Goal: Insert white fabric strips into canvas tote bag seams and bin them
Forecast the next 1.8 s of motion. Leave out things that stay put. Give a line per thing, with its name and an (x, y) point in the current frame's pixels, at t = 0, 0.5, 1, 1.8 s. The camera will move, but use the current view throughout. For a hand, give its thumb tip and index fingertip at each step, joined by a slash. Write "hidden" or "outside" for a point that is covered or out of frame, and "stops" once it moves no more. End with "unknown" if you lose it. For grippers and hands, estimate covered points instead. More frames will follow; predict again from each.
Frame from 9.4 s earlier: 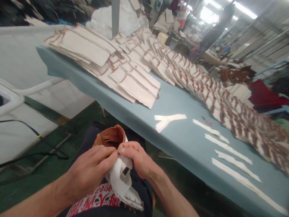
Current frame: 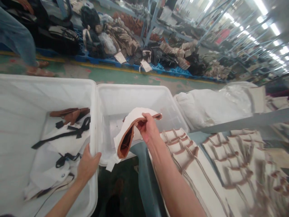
cream canvas tote bag with brown lining: (134, 128) (133, 118) (126, 122) (128, 126)
right hand: (140, 113)/(141, 113) (136, 107)/(138, 108) (130, 113)/(132, 113) (136, 111)/(133, 115)

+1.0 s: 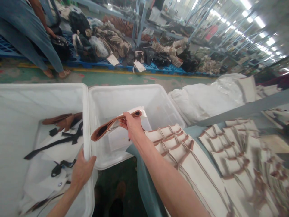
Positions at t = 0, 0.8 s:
cream canvas tote bag with brown lining: (118, 122) (123, 127)
right hand: (122, 113)/(124, 113) (129, 111)/(127, 116)

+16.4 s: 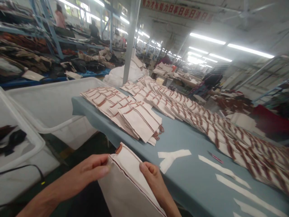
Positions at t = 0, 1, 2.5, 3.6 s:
cream canvas tote bag with brown lining: (129, 186) (137, 194) (118, 193) (116, 205)
right hand: (140, 162)/(142, 177) (134, 178)/(137, 186) (128, 197)/(130, 210) outside/(127, 215)

